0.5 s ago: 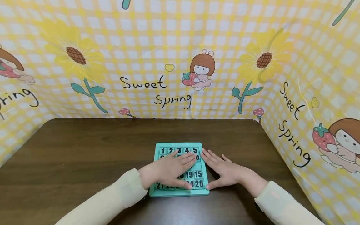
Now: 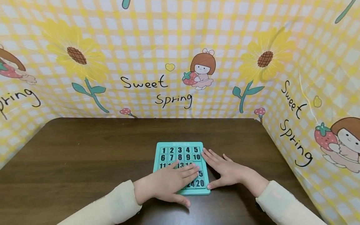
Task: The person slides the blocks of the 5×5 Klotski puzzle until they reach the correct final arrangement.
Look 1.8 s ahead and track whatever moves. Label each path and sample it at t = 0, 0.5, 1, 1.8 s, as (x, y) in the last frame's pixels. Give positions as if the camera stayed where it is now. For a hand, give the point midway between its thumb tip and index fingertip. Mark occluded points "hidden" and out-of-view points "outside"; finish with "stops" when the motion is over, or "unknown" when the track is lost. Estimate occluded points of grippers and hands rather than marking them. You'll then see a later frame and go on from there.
number 15 puzzle tile: (199, 174) (199, 169) (198, 168) (197, 165)

